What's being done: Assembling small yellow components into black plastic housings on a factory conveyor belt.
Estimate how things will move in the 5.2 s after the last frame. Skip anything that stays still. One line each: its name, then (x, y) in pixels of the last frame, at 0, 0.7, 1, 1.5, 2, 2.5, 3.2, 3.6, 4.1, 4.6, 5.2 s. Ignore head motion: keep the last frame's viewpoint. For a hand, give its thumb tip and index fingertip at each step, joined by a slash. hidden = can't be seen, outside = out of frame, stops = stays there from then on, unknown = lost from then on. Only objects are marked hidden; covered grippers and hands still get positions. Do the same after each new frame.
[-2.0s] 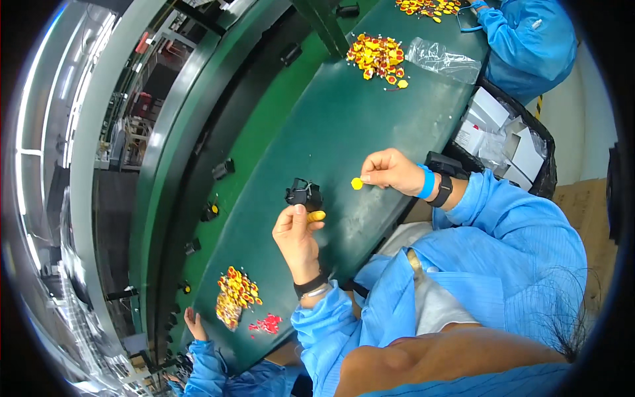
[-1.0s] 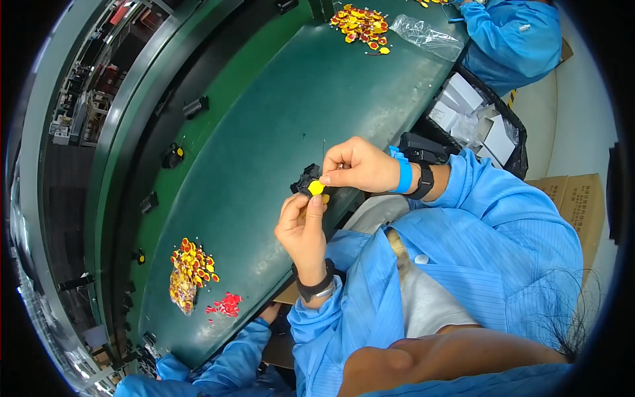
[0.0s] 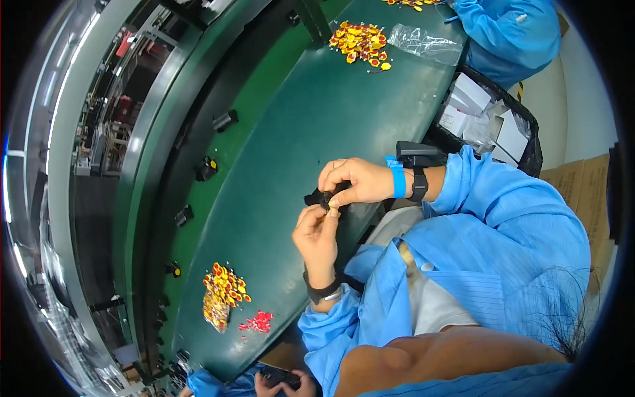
black plastic housing: (322, 197) (292, 42) stops
yellow component with wire: (331, 206) (298, 46) stops
yellow component with wire: hidden hidden hidden (332, 20) (308, 146) (324, 188) (324, 193) (322, 196) (323, 200) (333, 185) (345, 172)
red adhesive backing: hidden hidden hidden hidden hidden hidden hidden hidden hidden (305, 231) (250, 307)
left hand: (333, 210)/(331, 213) (263, 86)/(251, 74) (269, 118)/(264, 111) (295, 164)/(296, 158) (309, 180)/(309, 173) (317, 196)/(318, 191) (313, 205)/(316, 202) (317, 204)/(317, 201) (317, 206)/(318, 205) (297, 236)/(300, 235) (252, 313)/(252, 313)
right hand: (335, 207)/(331, 197) (365, 69)/(355, 61) (358, 62)/(353, 61) (335, 22)/(330, 19) (313, 144)/(321, 150) (327, 182)/(334, 186) (326, 185)/(341, 190) (325, 190)/(334, 193) (324, 195)/(334, 198) (337, 179)/(344, 185) (346, 165)/(357, 172)

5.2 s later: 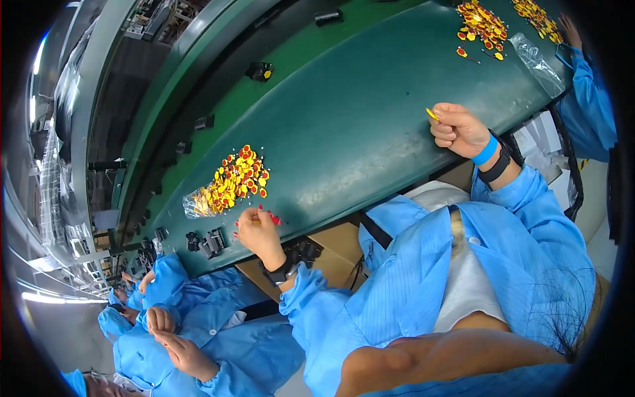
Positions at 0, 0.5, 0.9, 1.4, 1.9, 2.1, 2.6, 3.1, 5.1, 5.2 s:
yellow component with wire: (432, 114) (432, 114) (438, 111) (440, 111) (448, 103) (449, 106) (454, 106) (451, 101) (423, 122) (427, 129)
left hand: (259, 213)/(259, 213) (270, 230)/(268, 222) (264, 221)/(259, 220) (279, 228)/(277, 224) (338, 162)/(347, 162) (362, 149)/(364, 149) (365, 144)/(366, 141) (371, 145)/(369, 143) (384, 163)/(380, 152) (391, 170)/(388, 155)
right hand: (436, 108)/(443, 120) (437, 109)/(444, 121) (443, 107)/(449, 118) (446, 107)/(448, 116) (453, 102)/(456, 111) (454, 106)/(454, 112) (460, 105)/(461, 110) (457, 100)/(459, 106) (432, 120)/(426, 127) (435, 123)/(431, 133)

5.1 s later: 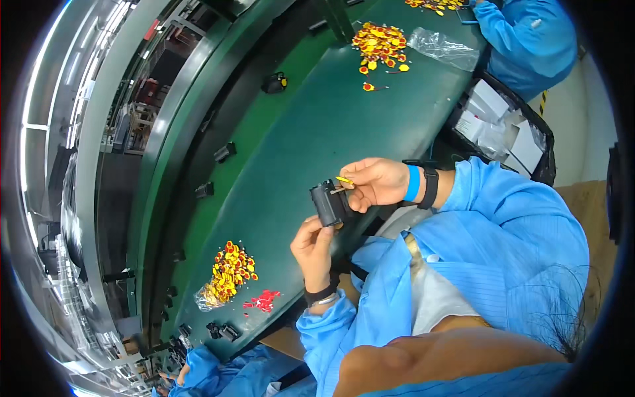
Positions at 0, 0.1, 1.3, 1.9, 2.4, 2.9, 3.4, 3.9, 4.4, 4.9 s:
yellow component with wire: (343, 180) (354, 184) (333, 221) (326, 233) (325, 243) (328, 251) (342, 257) (259, 211) (205, 165) (218, 155)
black plastic housing: (330, 202) (343, 202) (328, 221) (319, 232) (316, 241) (315, 250) (335, 248) (259, 210) (202, 167) (213, 159)
left hand: (327, 226)/(321, 218) (336, 228)/(330, 217) (351, 223)/(342, 222) (349, 225)/(343, 229) (348, 227)/(342, 234) (353, 231)/(344, 234) (357, 233)/(349, 234) (279, 205)/(273, 205) (211, 175)/(206, 176) (225, 169)/(214, 166)
right hand: (351, 174)/(347, 183) (355, 176)/(354, 185) (352, 213)/(363, 207) (350, 216)/(361, 210) (348, 219)/(353, 209) (351, 224)/(349, 215) (354, 233)/(357, 219) (356, 168)/(349, 146) (379, 142)/(380, 141) (376, 139)/(377, 141)

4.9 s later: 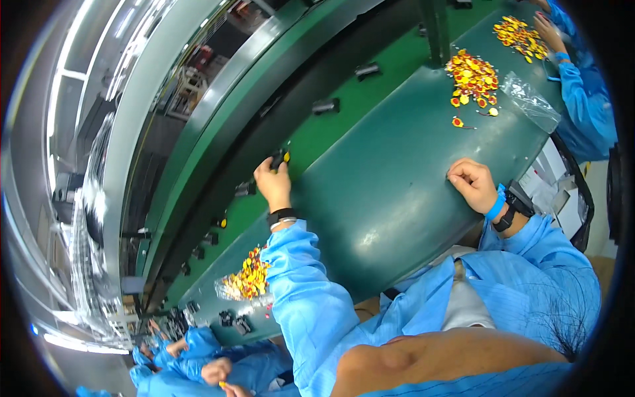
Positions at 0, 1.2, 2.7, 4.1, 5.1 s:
yellow component with wire: (287, 157) (346, 152) stops
black plastic housing: (279, 159) (340, 159) stops
yellow component with wire: hidden hidden (405, 245) (434, 211) (435, 191)
left hand: (281, 166)/(269, 159) (403, 245)/(397, 249) (399, 252)/(400, 247) (283, 319)/(280, 316) (358, 268)/(358, 269)
right hand: (453, 179)/(454, 180) (462, 122)/(460, 119) (413, 244)/(418, 245) (442, 208)/(444, 212) (443, 192)/(444, 195)

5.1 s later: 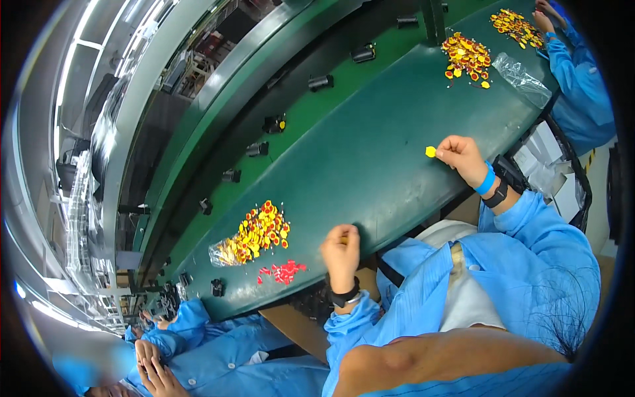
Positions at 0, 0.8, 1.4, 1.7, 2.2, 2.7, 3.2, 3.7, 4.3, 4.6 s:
yellow component with wire: (431, 152) (432, 162) (432, 161) (432, 160) (433, 160) (432, 161) (432, 163) (434, 164) (430, 163) (426, 171)
black plastic housing: (205, 205) (205, 205) (205, 205) (205, 205) (205, 205) (205, 205) (205, 205) (234, 164) (322, 138) (416, 170)
left hand: (354, 229)/(353, 231) (367, 220)/(365, 228) (366, 219)/(364, 229) (367, 219)/(366, 228) (367, 217)/(365, 226) (367, 219)/(363, 224) (232, 190)/(230, 188) (230, 169)/(231, 175) (307, 158)/(312, 161) (390, 194)/(390, 195)
right hand: (438, 153)/(439, 156) (440, 164)/(443, 165) (440, 163)/(442, 164) (442, 163)/(444, 165) (441, 162)/(444, 163) (441, 162)/(443, 163) (442, 163)/(445, 165) (443, 166)/(445, 167) (440, 164)/(442, 165) (434, 168)/(431, 172)

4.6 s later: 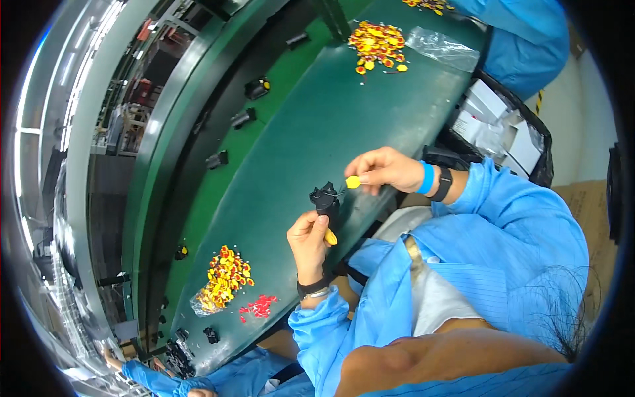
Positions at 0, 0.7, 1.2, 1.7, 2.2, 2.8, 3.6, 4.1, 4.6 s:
yellow component with wire: (353, 182) (355, 218) (351, 222) (351, 222) (348, 224) (350, 224) (354, 225) (234, 171) (228, 149)
black plastic housing: (325, 201) (347, 218) (341, 220) (342, 219) (346, 218) (446, 221) (359, 218) (199, 185) (203, 155)
left hand: (325, 215)/(326, 215) (350, 227)/(344, 223) (353, 231)/(346, 229) (351, 229)/(347, 231) (350, 231)/(345, 236) (347, 232)/(340, 237) (353, 234)/(350, 231) (232, 180)/(230, 181) (224, 158)/(218, 155)
right hand: (360, 178)/(360, 181) (363, 216)/(369, 215) (358, 221)/(365, 218) (359, 219)/(365, 216) (356, 221)/(365, 217) (347, 231)/(349, 219) (357, 233)/(361, 217) (357, 187)/(343, 163) (359, 179)/(356, 176)

